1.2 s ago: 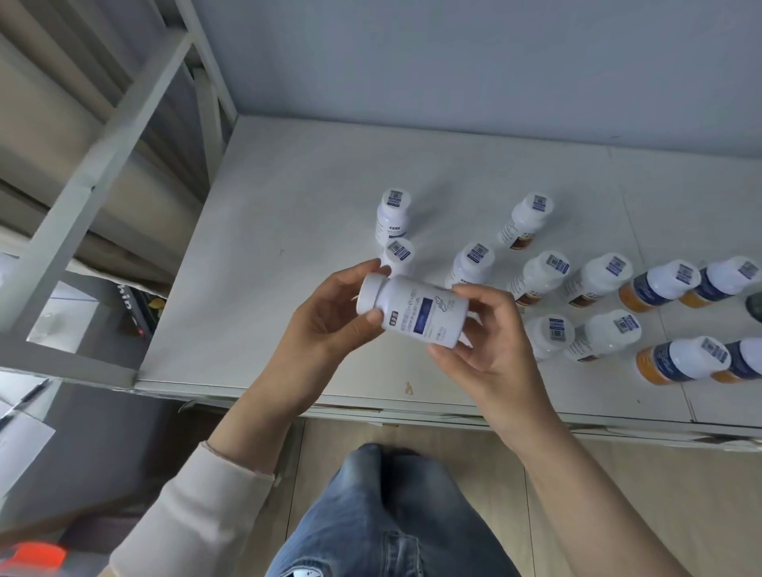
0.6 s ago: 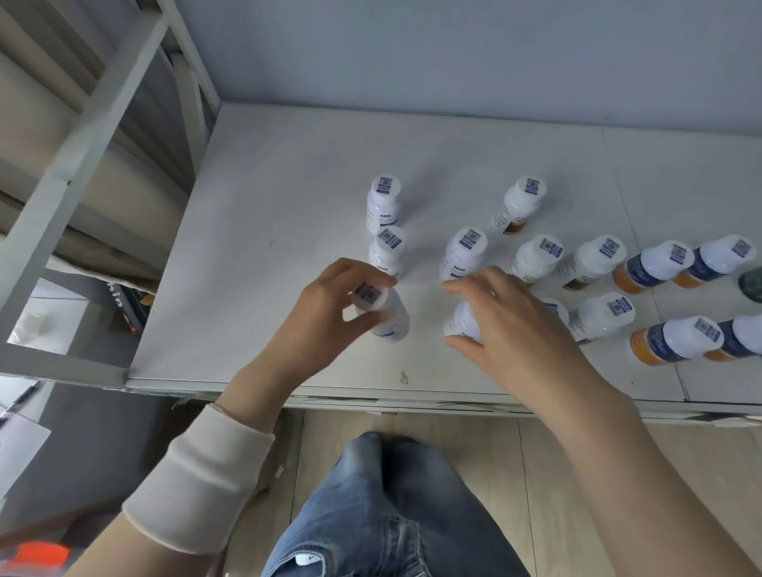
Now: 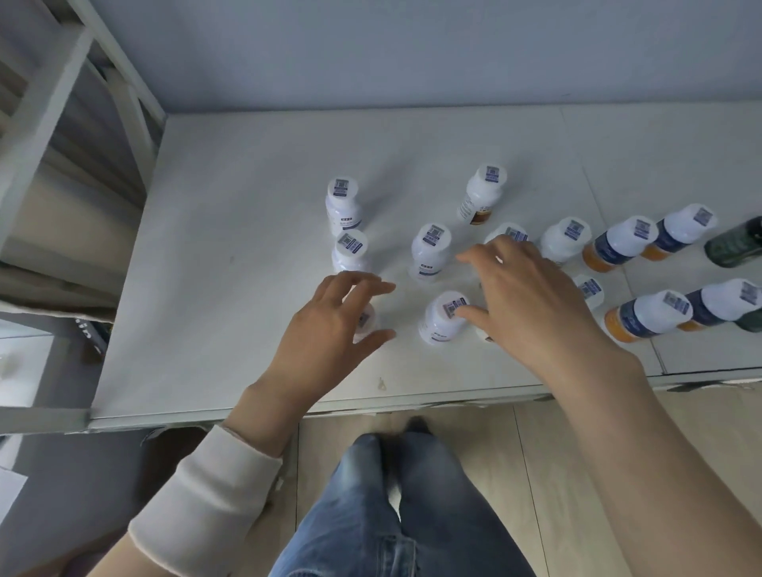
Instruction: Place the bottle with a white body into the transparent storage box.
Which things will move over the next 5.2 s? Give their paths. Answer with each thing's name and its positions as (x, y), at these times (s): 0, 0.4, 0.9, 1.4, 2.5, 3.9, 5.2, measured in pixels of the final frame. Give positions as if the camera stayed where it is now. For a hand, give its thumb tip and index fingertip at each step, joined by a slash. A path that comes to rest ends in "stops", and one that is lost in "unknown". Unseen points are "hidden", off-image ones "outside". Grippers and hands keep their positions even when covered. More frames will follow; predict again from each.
white bottle with blue-striped label: (430, 250) (435, 249) (483, 210) (493, 203) (463, 210) hidden (417, 234)
white bottle with blue-striped label: (350, 252) (350, 252) (350, 252) (350, 252) (350, 252) (334, 216) (341, 220)
left hand: (390, 331)/(390, 286) (445, 235)/(436, 212) (462, 160)/(474, 167) (457, 192)/(454, 159) (453, 191)/(442, 165) (285, 202)/(296, 180) (342, 215)/(342, 175)
right hand: (452, 293)/(460, 248) (499, 250)/(501, 207) (528, 188)/(484, 201) (486, 243)/(512, 179) (499, 247)/(517, 183) (341, 245)/(357, 196) (412, 270)/(409, 210)

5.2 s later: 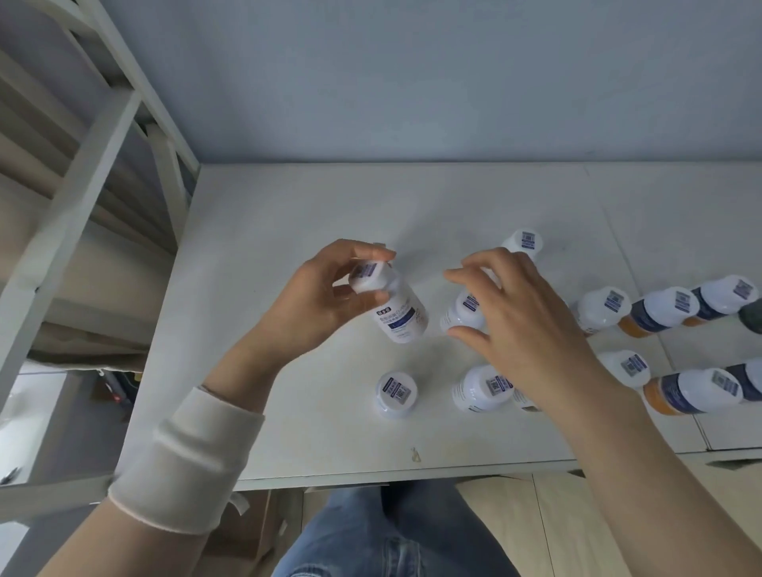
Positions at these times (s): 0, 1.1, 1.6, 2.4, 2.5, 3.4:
white bottle with blue-striped label: hidden (378, 260) (408, 236) (405, 257) (403, 254) (383, 256)
left hand: (391, 294)/(395, 258) (390, 258)/(384, 231) (379, 217)/(386, 208) (361, 238)/(377, 223) (361, 235)/(378, 222) (384, 250)/(395, 223)
right hand: (455, 345)/(455, 286) (437, 272)/(442, 232) (426, 267)/(442, 213) (418, 293)/(434, 234) (413, 281)/(444, 232) (436, 268)/(445, 224)

